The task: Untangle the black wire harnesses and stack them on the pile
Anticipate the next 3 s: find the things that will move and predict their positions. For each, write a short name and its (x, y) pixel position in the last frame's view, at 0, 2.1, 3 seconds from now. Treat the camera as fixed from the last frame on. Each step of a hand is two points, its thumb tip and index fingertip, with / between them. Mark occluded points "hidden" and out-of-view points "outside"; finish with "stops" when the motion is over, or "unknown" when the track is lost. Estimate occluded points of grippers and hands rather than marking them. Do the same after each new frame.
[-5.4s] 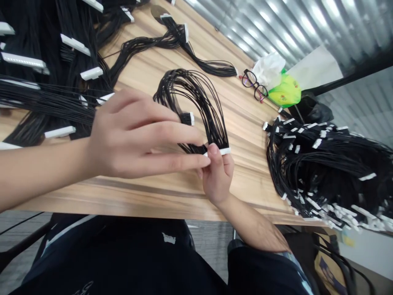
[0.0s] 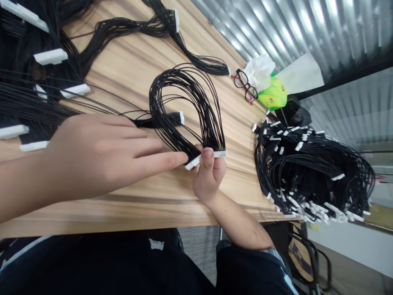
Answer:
black wire harness with white connectors: (189, 102) (155, 159) (144, 181)
left hand: (143, 149)/(182, 155) (154, 135)/(166, 138) (166, 162)/(170, 173)
right hand: (201, 150)/(185, 169) (189, 166)/(183, 182) (171, 189)/(177, 202)

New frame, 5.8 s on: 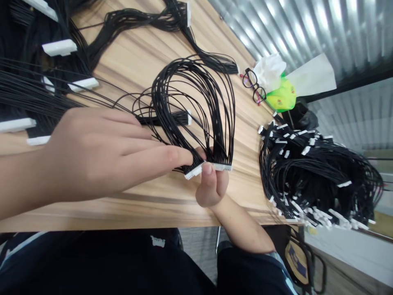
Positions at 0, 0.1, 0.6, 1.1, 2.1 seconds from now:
right hand: (198, 168)/(181, 167) (200, 165)/(181, 170) (195, 160)/(185, 169) (213, 151)/(190, 160) (207, 160)/(184, 165)

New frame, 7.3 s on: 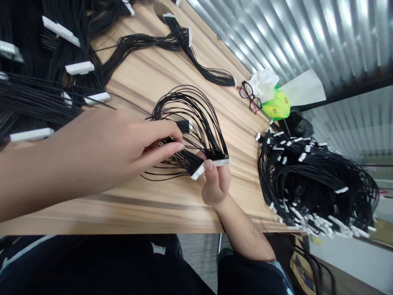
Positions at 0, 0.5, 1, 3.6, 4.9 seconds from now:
black wire harness with white connectors: (190, 123) (169, 166) (194, 124) (182, 143) (184, 128)
left hand: (178, 140)/(170, 144) (171, 140)/(184, 140) (175, 158)/(178, 158) (173, 134)/(166, 136) unknown
right hand: (205, 162)/(191, 164) (192, 174)/(183, 184) (209, 163)/(190, 174) (202, 165)/(189, 174) (204, 163)/(185, 173)

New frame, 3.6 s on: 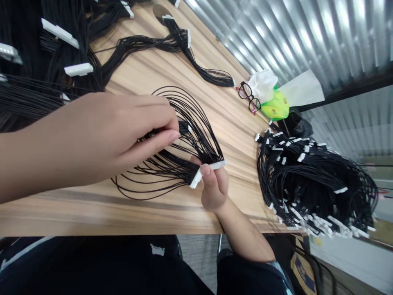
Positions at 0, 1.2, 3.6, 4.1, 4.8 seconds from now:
black wire harness with white connectors: (181, 143) (182, 129) (190, 126) stops
right hand: (201, 166)/(188, 174) (203, 164)/(184, 174) (210, 162)/(189, 172) (206, 162)/(186, 177) (216, 152)/(196, 164)

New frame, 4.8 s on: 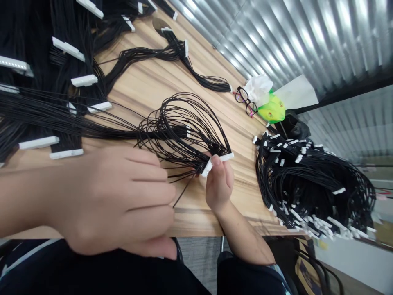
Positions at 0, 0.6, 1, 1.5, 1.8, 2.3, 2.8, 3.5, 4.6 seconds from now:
black wire harness with white connectors: (187, 131) (181, 147) (154, 184) (151, 187) (151, 188) (193, 138) (185, 134) (187, 134) (170, 171)
left hand: (173, 228)/(136, 213) (168, 138)/(162, 140) (162, 150)/(184, 157) (178, 161)/(185, 160) (178, 157)/(188, 163) (174, 155)/(187, 148) (164, 163)/(180, 170) (171, 215)/(145, 209) (175, 156)/(176, 154)
right hand: (213, 155)/(195, 167) (197, 167)/(183, 174) (193, 187)/(176, 195) (188, 185)/(179, 200) (183, 189)/(179, 201) (206, 169)/(187, 172) (204, 169)/(184, 178) (211, 155)/(194, 165) (197, 172)/(180, 188)

